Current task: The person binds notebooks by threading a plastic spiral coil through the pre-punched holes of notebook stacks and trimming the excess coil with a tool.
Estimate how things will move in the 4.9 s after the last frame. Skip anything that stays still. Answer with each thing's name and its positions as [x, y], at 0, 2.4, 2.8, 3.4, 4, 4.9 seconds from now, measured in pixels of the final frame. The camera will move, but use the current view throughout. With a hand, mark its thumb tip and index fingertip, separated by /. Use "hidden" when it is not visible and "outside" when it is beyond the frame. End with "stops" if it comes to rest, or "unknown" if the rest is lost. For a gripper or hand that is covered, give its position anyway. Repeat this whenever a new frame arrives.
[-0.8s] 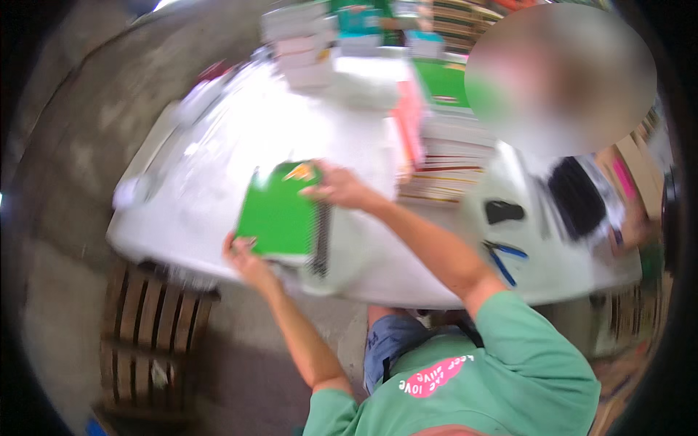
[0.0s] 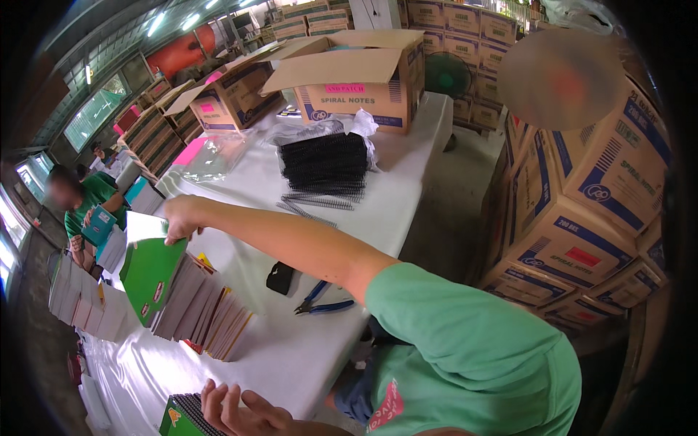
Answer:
green notebook with hand sticker: [150, 262] hidden [271, 328] [278, 346] [260, 357] [258, 358]
black spiral coil: hidden [306, 215] [318, 158] [307, 244] [298, 280] [299, 289]
left hand: [245, 391]/[226, 387] [260, 320]/[243, 328] [266, 330]/[248, 340] [287, 338]/[272, 349] [285, 324]/[269, 339] [286, 325]/[266, 338]
right hand: [170, 249]/[176, 231] [288, 224]/[290, 217] [295, 157]/[294, 138] [298, 254]/[278, 249] [293, 292]/[282, 298] [307, 299]/[287, 300]

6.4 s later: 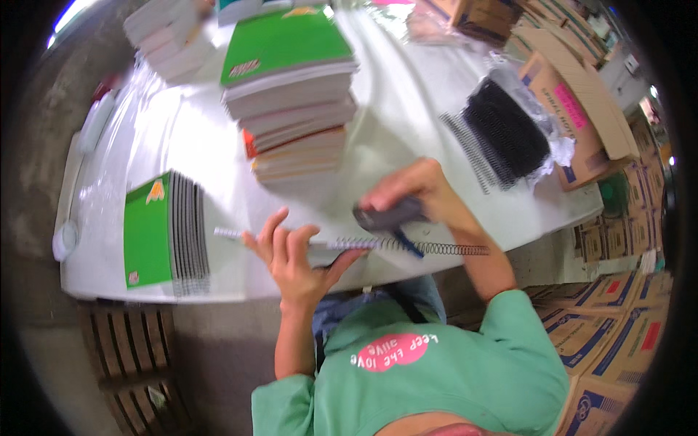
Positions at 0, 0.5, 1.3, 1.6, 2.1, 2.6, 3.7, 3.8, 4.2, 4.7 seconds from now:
green notebook with hand sticker: [300, 245] [290, 252] hidden hidden [315, 247] [312, 226] [316, 212] [315, 211] [285, 252] [123, 246]
black spiral coil: [409, 246] [405, 247] [352, 241] [356, 250] [328, 249] [295, 213] [303, 201] [305, 204] [258, 233] [78, 254]
black rubber pad: [390, 214] [339, 262] [284, 237] [274, 251] [259, 251] [435, 154] [446, 156] stops
blue-handled cutting pliers: [406, 240] [406, 240] [406, 240] [406, 240] [406, 240] [406, 240] [323, 298] [319, 302] [415, 215] [423, 214]
left hand: [349, 248]/[311, 234] [337, 246]/[263, 217] [287, 249]/[232, 235] [284, 249]/[229, 238] [302, 251]/[234, 228] [269, 229]/[257, 225] [290, 253]/[282, 243] [288, 256]/[275, 247] [211, 280]/[180, 263] [104, 317]/[98, 311]
right hand: [391, 215]/[368, 209] [351, 230]/[328, 223] [296, 245]/[277, 232] [284, 256]/[257, 262] [282, 236]/[252, 238] [441, 183]/[437, 150] [331, 308]/[311, 281] [334, 306]/[311, 292] [412, 226]/[416, 196] [148, 187]/[141, 149]

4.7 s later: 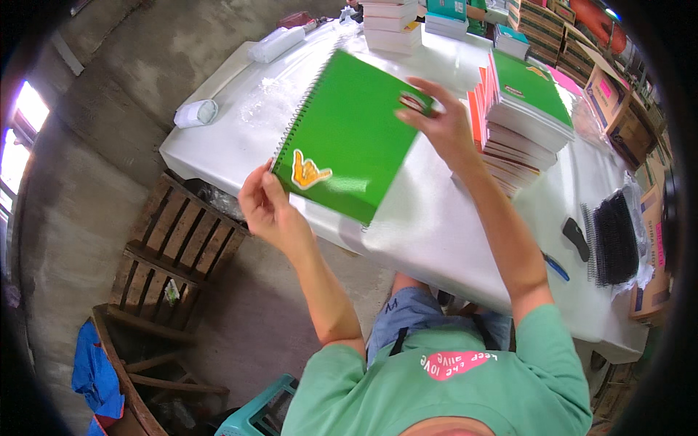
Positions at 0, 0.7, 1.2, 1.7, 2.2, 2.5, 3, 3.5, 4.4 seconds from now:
green notebook with hand sticker: [349, 136] [348, 150] [345, 143] stops
green notebook with hand sticker: [530, 86] [530, 86] [530, 86] [574, 79] [506, 245] [511, 247] [502, 239] stops
black spiral coil: [304, 106] [317, 132] [326, 129] [326, 129] hidden hidden hidden hidden hidden
black spiral coil: hidden hidden hidden hidden hidden [590, 243] [587, 241] [602, 234] [572, 270]
left hand: [265, 176]/[260, 168] [280, 164]/[297, 157] [270, 391]/[242, 379] outside [518, 255]/[512, 245] [521, 249]/[513, 242] [517, 258]/[518, 237] [518, 258]/[516, 241] [522, 258]/[514, 245]
right hand: [400, 114]/[407, 84] [389, 110]/[384, 113] [560, 105]/[569, 108] [592, 100]/[597, 89] [522, 277]/[520, 249] [585, 222]/[590, 220] [577, 226]/[584, 224] [603, 222]/[601, 201] [556, 270]/[557, 258]

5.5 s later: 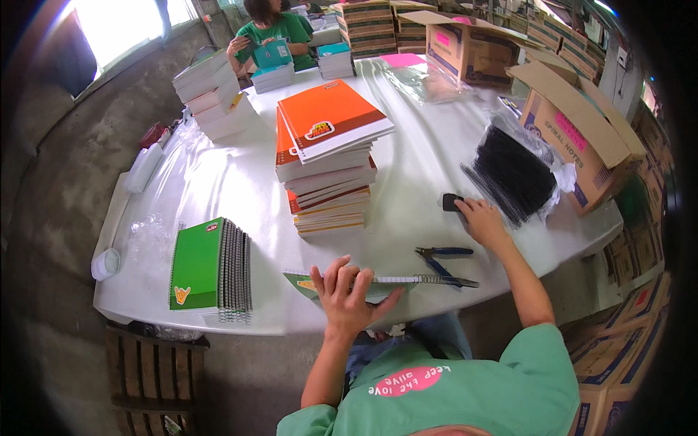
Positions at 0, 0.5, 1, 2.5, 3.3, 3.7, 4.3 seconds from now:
green notebook with hand sticker: [351, 287] [351, 285] [346, 287] [368, 287] [366, 291] [366, 277] [342, 254]
black spiral coil: [442, 280] [436, 274] [415, 283] [390, 277] [372, 288] [367, 258] [343, 239]
black rubber pad: [458, 204] [440, 256] [437, 283] [353, 253] [309, 292] [452, 205] [453, 208]
blue-handled cutting pliers: [441, 261] [441, 261] [441, 261] [441, 261] [441, 261] [441, 261] [410, 273]
left hand: [392, 285]/[369, 279] [402, 281]/[368, 281] [401, 286]/[367, 274] [363, 285]/[309, 270] [361, 295]/[303, 267] [306, 271]/[313, 272] [334, 270]/[322, 257]
right hand: [467, 215]/[461, 202] [434, 262]/[422, 256] [434, 276]/[420, 275] [377, 252]/[354, 245] [333, 280]/[308, 279] [462, 217]/[455, 196] [412, 285]/[408, 260]

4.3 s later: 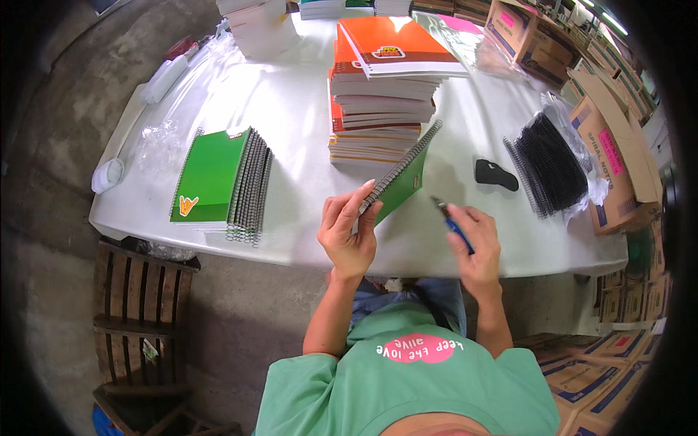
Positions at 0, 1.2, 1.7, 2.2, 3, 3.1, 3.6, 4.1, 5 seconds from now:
green notebook with hand sticker: [399, 180] [375, 204] [222, 149] [218, 185] [219, 174] [212, 173] stops
orange notebook: [398, 46] [398, 46] [398, 46] [398, 46] [398, 46] [398, 46] [404, 48] [376, 122] [372, 214]
black spiral coil: [400, 166] [375, 169] [188, 141] [264, 185] [260, 178] [250, 178] [242, 170] stops
blue-handled cutting pliers: [453, 223] [462, 226] [470, 232] stops
left hand: [372, 200]/[365, 183] [298, 210]/[283, 188] [165, 252]/[152, 242] [168, 231]/[173, 211] [171, 213]/[184, 201] [165, 221]/[174, 207] [235, 195]/[209, 181] [349, 178]/[327, 160] [362, 232]/[343, 208]
right hand: [447, 238]/[451, 210] [462, 231]/[470, 208] [309, 84]/[314, 65] [174, 188]/[149, 174] [248, 114]/[247, 117] [240, 120]/[235, 107] [438, 55]/[444, 68] [433, 194]/[453, 154] [406, 234]/[408, 215]

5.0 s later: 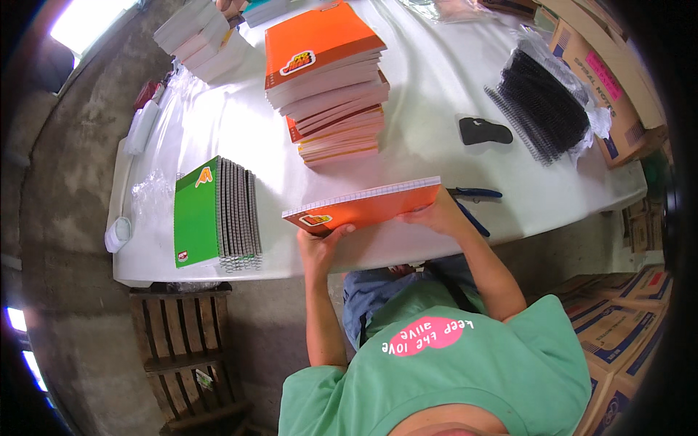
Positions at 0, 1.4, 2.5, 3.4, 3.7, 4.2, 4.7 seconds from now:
black spiral coil: hidden [512, 125] [478, 179] [478, 200] [491, 212] [470, 212] [475, 208]
black rubber pad: [484, 132] [484, 132] [484, 132] [484, 132] [484, 132] [486, 145] [484, 195]
left hand: [355, 229]/[331, 209] [415, 205]/[409, 186] [419, 206]/[413, 184] [421, 203]/[390, 188] [419, 208]/[391, 200] [425, 209]/[389, 211] [431, 212]/[381, 182]
right hand: [400, 219]/[398, 198] [489, 111]/[493, 105] [457, 195]/[448, 181] [462, 200]/[449, 186] [470, 186]/[457, 177] [472, 162]/[456, 148] [455, 188]/[429, 188]

